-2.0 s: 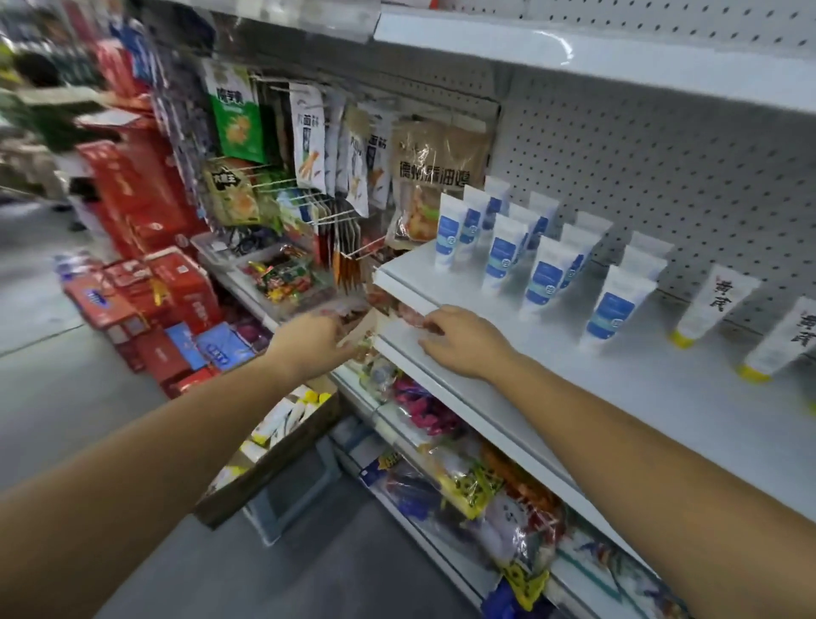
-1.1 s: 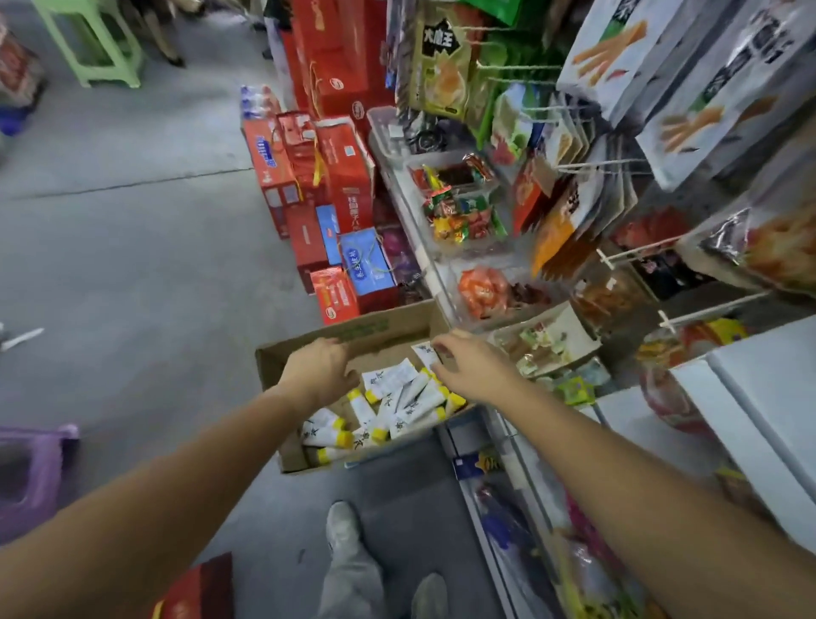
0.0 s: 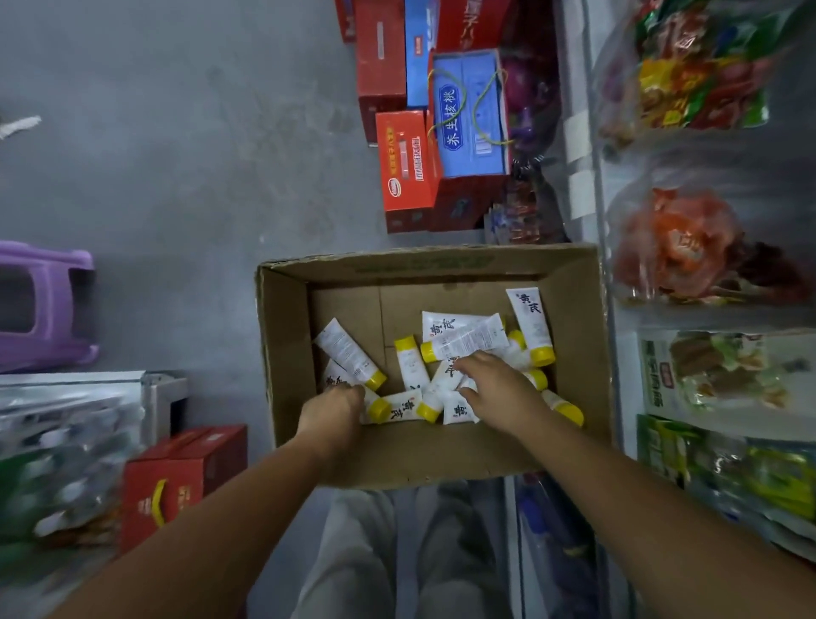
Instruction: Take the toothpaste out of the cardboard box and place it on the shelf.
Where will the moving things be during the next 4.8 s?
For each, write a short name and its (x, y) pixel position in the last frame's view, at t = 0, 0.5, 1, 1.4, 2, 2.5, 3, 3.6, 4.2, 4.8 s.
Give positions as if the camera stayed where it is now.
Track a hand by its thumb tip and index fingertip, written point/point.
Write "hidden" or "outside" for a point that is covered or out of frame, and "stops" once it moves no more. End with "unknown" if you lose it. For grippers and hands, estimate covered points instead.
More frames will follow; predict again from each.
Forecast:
white toothpaste tube with yellow cap: (349, 387) (350, 388) (352, 388) (353, 386) (363, 387) (396, 363) (472, 297) hidden hidden hidden
white toothpaste tube with yellow cap: (467, 340) (467, 340) (462, 339) (457, 342) (469, 348) (528, 339) (717, 395) hidden hidden hidden
left hand: (356, 410)/(361, 394) (374, 395)/(349, 399) (384, 394)/(369, 400) (385, 392)/(374, 398) (392, 406)/(376, 406) (412, 408)/(390, 372) (463, 404)/(453, 312) unknown
right hand: (462, 387)/(454, 363) (493, 334)/(482, 304) (497, 333)/(492, 312) (484, 336)/(480, 328) (490, 345)/(481, 336) (552, 321)/(545, 310) (777, 361)/outside unknown

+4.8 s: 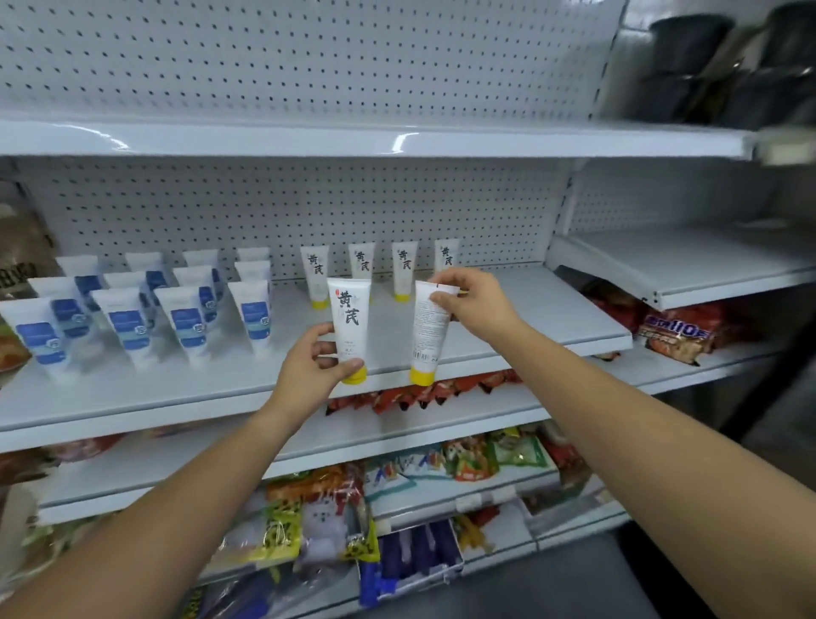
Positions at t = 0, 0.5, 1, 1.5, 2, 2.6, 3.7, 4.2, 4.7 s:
white toothpaste tube with yellow cap: (349, 327) (455, 280) (489, 264) (494, 251) (490, 252) (486, 259) (499, 255) stops
white toothpaste tube with yellow cap: (430, 332) (518, 291) (541, 264) (552, 243) (542, 238) (546, 242) (553, 240) stops
left hand: (359, 362)/(339, 326) (459, 311)/(445, 282) (491, 292)/(480, 268) (502, 274)/(485, 256) (496, 275)/(483, 259) (493, 281)/(480, 265) (500, 282)/(497, 268) (561, 261)/(537, 247) (552, 264)/(541, 247)
right hand: (436, 296)/(433, 286) (524, 266)/(521, 258) (547, 245)/(543, 238) (546, 228)/(545, 217) (537, 224)/(536, 215) (541, 229)/(538, 222) (548, 225)/(544, 218) (553, 219)/(550, 213) (559, 238)/(551, 214)

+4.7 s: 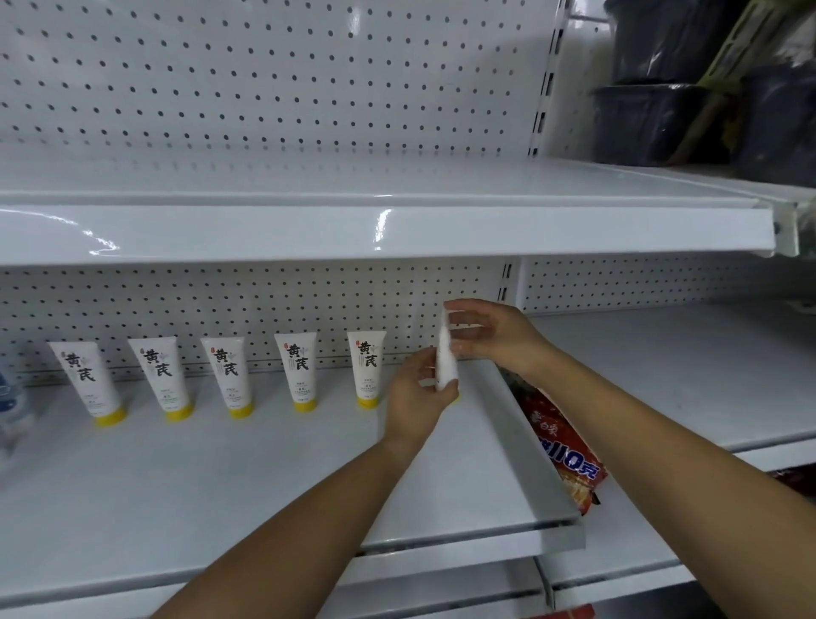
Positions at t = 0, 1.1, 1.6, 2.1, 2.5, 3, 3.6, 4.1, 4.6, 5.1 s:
left hand: (453, 383)/(439, 352) (432, 392)/(422, 374) (429, 389)/(420, 372) (427, 393)/(424, 374) (422, 384)/(421, 385) (387, 350)/(358, 343) (4, 437)/outside outside unknown
right hand: (452, 350)/(446, 307) (444, 346)/(443, 330) (440, 348)/(442, 333) (440, 352)/(440, 331) (466, 352)/(468, 340) (456, 335)/(460, 323) (159, 388)/(193, 372) outside outside outside

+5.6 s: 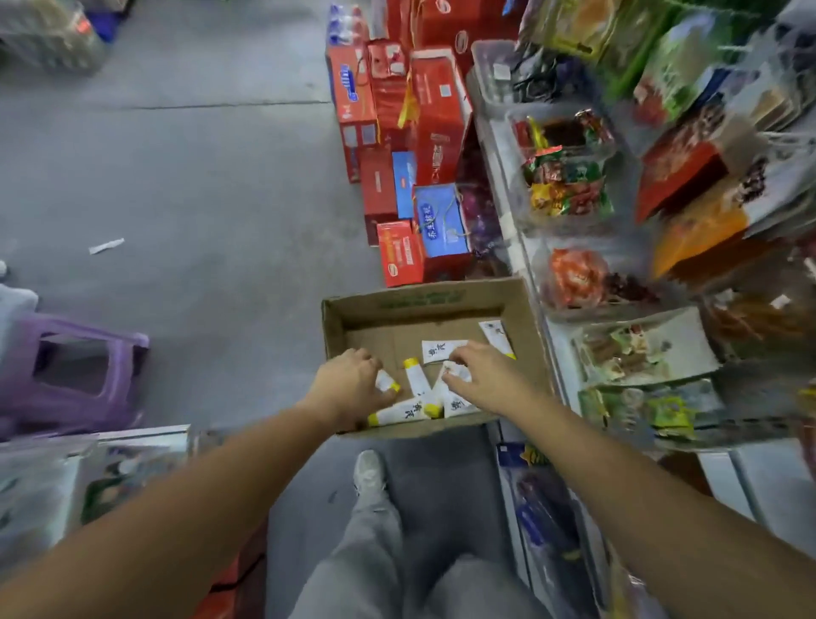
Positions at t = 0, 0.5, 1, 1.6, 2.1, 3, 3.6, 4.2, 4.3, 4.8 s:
white toothpaste tube with yellow cap: (402, 411) (402, 411) (402, 411) (402, 411) (402, 411) (404, 411) (405, 385) (444, 356) (449, 354) (523, 421)
white toothpaste tube with yellow cap: (445, 387) (445, 387) (445, 387) (445, 387) (439, 383) (436, 380) (444, 351) (503, 341) (514, 346) (592, 487)
left hand: (396, 387)/(377, 371) (380, 412)/(373, 405) (387, 403)/(382, 397) (373, 405)/(376, 405) (375, 409)/(380, 404) (382, 416)/(386, 404) (391, 401)/(388, 385) (439, 379)/(429, 365) (443, 379)/(436, 363) (493, 445)/(505, 417)
right hand: (442, 374)/(451, 366) (420, 384)/(421, 369) (424, 384)/(428, 374) (435, 375)/(435, 365) (449, 372)/(454, 363) (442, 372)/(439, 357) (453, 348)/(448, 329) (512, 337)/(510, 310) (526, 344)/(526, 315) (611, 495)/(634, 460)

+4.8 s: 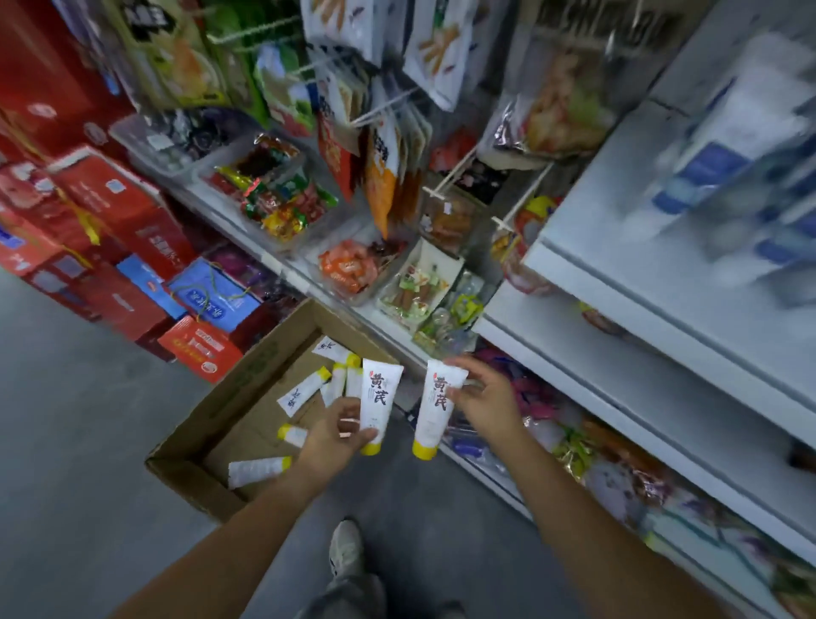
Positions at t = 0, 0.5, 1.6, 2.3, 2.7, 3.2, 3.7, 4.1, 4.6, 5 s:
white toothpaste tube with yellow cap: (377, 402) (556, 450) outside outside outside outside outside stops
white toothpaste tube with yellow cap: (436, 407) (682, 531) outside outside outside outside outside outside outside outside
left hand: (372, 437)/(363, 412) (541, 495)/(537, 457) outside outside outside outside outside outside outside outside
right hand: (453, 399)/(445, 367) (703, 522)/(715, 488) outside outside outside outside outside outside outside outside

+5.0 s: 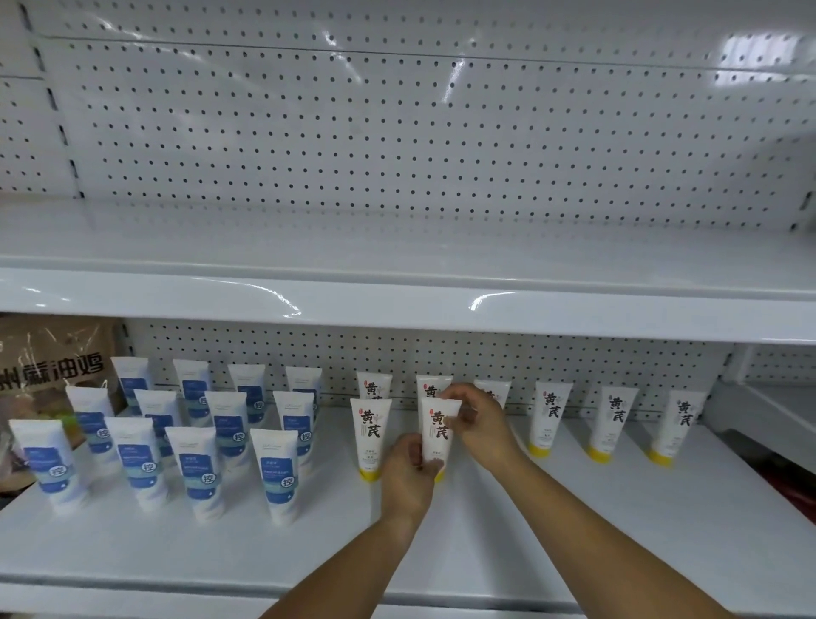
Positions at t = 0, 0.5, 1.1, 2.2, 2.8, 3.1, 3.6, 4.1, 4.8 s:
left hand: (438, 463)/(430, 445) (435, 468)/(426, 448) (436, 469)/(420, 442) (324, 516)/(280, 528) outside outside outside outside outside
right hand: (448, 426)/(440, 399) (449, 427)/(440, 404) (453, 428)/(444, 404) (414, 506)/(418, 474) outside outside outside outside outside

